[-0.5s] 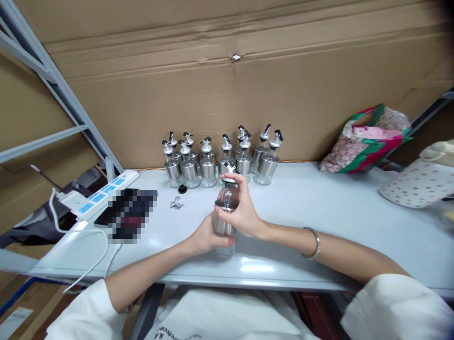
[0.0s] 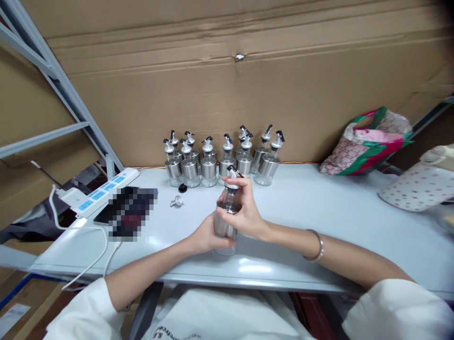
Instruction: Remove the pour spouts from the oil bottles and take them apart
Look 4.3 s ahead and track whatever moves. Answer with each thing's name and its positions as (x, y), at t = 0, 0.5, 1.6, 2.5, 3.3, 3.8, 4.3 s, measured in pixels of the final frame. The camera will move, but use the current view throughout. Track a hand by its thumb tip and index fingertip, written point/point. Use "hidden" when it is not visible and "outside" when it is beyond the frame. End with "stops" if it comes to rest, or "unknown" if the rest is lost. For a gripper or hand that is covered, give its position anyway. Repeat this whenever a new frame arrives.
assembled silver and black pour spout: (232, 177) (224, 170) (228, 144) stops
glass oil bottle with steel sleeve: (226, 221) (227, 211) (225, 168) stops
silver pour spout body: (177, 201) (177, 201) (177, 201) (177, 201) (218, 204) (220, 207) (229, 216)
left hand: (237, 242)/(238, 224) (237, 227)/(232, 204) (225, 208)/(219, 201) (223, 210)/(219, 208) (226, 211)/(225, 202) (226, 215)/(227, 212) (237, 234)/(237, 223)
right hand: (217, 208)/(228, 183) (217, 206)/(226, 170) (218, 165)/(222, 146) (186, 195)/(187, 197) (224, 212)/(225, 218) (232, 206)/(229, 206) (233, 208)/(228, 210)

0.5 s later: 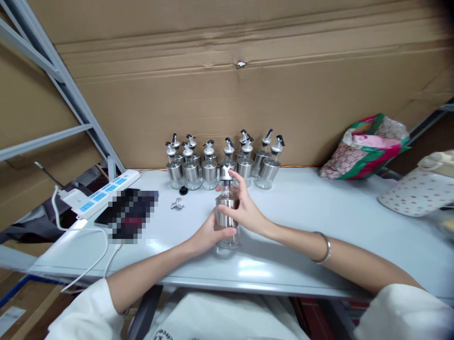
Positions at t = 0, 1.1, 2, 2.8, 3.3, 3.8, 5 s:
assembled silver and black pour spout: (226, 174) (229, 148) stops
glass oil bottle with steel sleeve: (228, 214) (226, 171) stops
silver pour spout body: (177, 204) (177, 204) (177, 204) (219, 207) (222, 210) (230, 219) (226, 212)
left hand: (238, 230)/(233, 207) (226, 211)/(220, 204) (224, 213)/(220, 211) (227, 214)/(226, 206) (227, 218)/(228, 215) (238, 237)/(238, 226) (229, 218)/(233, 216)
right hand: (218, 209)/(227, 173) (219, 168)/(223, 149) (187, 198)/(187, 199) (225, 215)/(226, 221) (233, 209)/(230, 210) (234, 212)/(229, 213) (250, 210)/(244, 211)

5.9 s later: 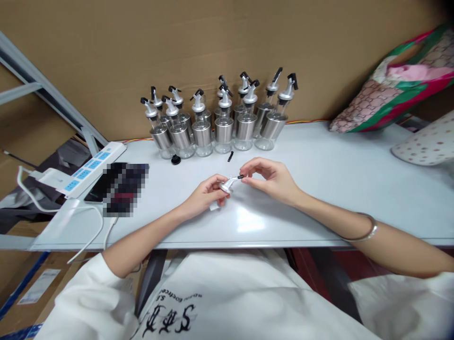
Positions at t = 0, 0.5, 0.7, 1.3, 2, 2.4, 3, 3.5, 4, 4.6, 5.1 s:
silver pour spout body: (228, 185) (229, 187) (229, 187) (229, 191) (232, 183) (235, 182) (240, 174) (238, 179) stops
black ribbed spout stopper: (176, 160) (176, 160) (176, 160) (176, 160) (176, 160) (177, 159) (215, 174) (228, 184) stops
left hand: (230, 192)/(228, 186) (231, 194)/(231, 187) (231, 194)/(232, 187) (230, 198)/(231, 192) (214, 179)/(213, 165) (174, 163)/(182, 156) (211, 180)/(218, 162) (225, 193)/(232, 177) (222, 192)/(233, 182) (226, 195)/(231, 184) (226, 194)/(230, 185)
right hand: (241, 180)/(242, 174) (240, 183)/(241, 175) (240, 183)/(241, 174) (238, 186)/(238, 173) (239, 181)/(245, 180) (241, 181)/(235, 173) (245, 171)/(241, 168) (244, 180)/(245, 175) stops

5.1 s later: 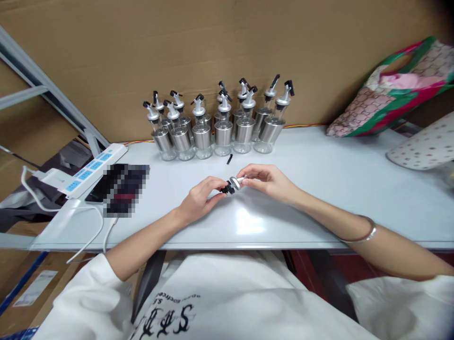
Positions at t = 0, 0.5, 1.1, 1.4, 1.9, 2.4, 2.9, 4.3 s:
silver pour spout body: (236, 182) (236, 187) (234, 191) (235, 186) (233, 198) (233, 198) (235, 202) (236, 210)
black ribbed spout stopper: (229, 188) (231, 188) (227, 191) (227, 184) (231, 191) (232, 188) (234, 193) (234, 202)
small black spout tip: hidden hidden hidden hidden (233, 205) (235, 209) (238, 213) (239, 222)
left hand: (225, 196)/(229, 187) (226, 197)/(229, 194) (224, 197)/(224, 201) (225, 194)/(221, 184) (230, 200)/(229, 191) (228, 197)/(232, 188) (228, 201)/(230, 190) (235, 213)/(234, 202)
right hand: (241, 183)/(238, 181) (240, 188)/(239, 185) (240, 197)/(242, 191) (239, 191)/(237, 187) (235, 197)/(231, 197) (237, 198)/(236, 185) (240, 199)/(237, 191) (240, 207)/(238, 202)

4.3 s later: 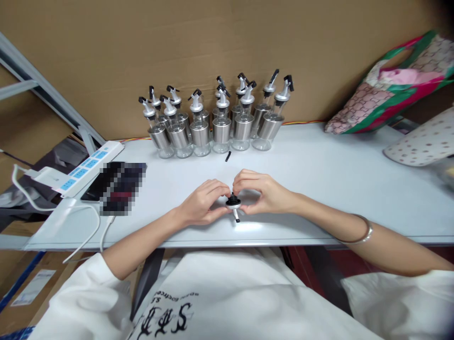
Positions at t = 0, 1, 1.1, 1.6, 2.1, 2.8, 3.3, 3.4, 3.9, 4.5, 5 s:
silver pour spout body: (234, 208) (233, 201) (233, 202) (234, 204) (229, 192) (229, 186) (222, 180) (222, 180) (221, 179) (214, 176) (221, 184)
black ribbed spout stopper: (233, 199) (231, 193) (232, 194) (233, 196) (228, 185) (223, 188) (220, 190) (220, 190) (218, 189) (210, 185) (213, 189)
small black spout tip: (238, 220) (238, 210) (238, 211) (237, 215) (232, 202) (240, 186) (230, 179) (228, 178) (219, 171) (213, 168) (223, 176)
thin black spout lever: (228, 156) (228, 156) (228, 156) (228, 156) (228, 156) (228, 156) (228, 156) (227, 156) (227, 160) (226, 179) (227, 182)
left hand: (233, 211)/(232, 200) (231, 203)/(229, 193) (232, 204)/(230, 194) (232, 206)/(233, 196) (226, 191)/(226, 192) (225, 193)/(231, 179) (229, 196)/(227, 186) (228, 195)/(228, 186) (226, 194)/(227, 187) (218, 185)/(218, 181) (225, 195)/(219, 187)
right hand: (238, 204)/(237, 200) (238, 197)/(234, 194) (238, 198)/(235, 195) (239, 201)/(236, 196) (232, 194)/(233, 191) (233, 186)/(234, 182) (230, 176)/(225, 164) (228, 176)/(226, 159) (233, 170)/(228, 161) (233, 177)/(226, 181) (232, 181)/(233, 176)

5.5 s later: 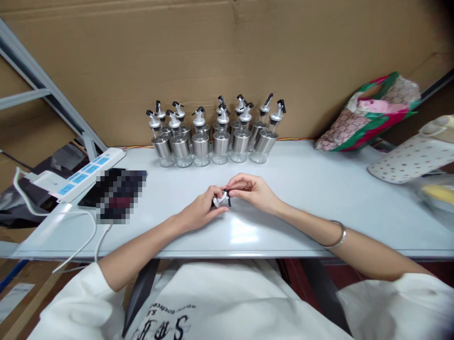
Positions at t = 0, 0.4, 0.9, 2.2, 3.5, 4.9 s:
thin black spout lever: (228, 197) (229, 195) (232, 193) (225, 189) (227, 196) (227, 200)
right hand: (229, 194)/(230, 187) (230, 193)/(231, 186) (230, 191)/(232, 186) (228, 199)/(222, 188) (228, 200)/(222, 194) (227, 204)/(220, 200)

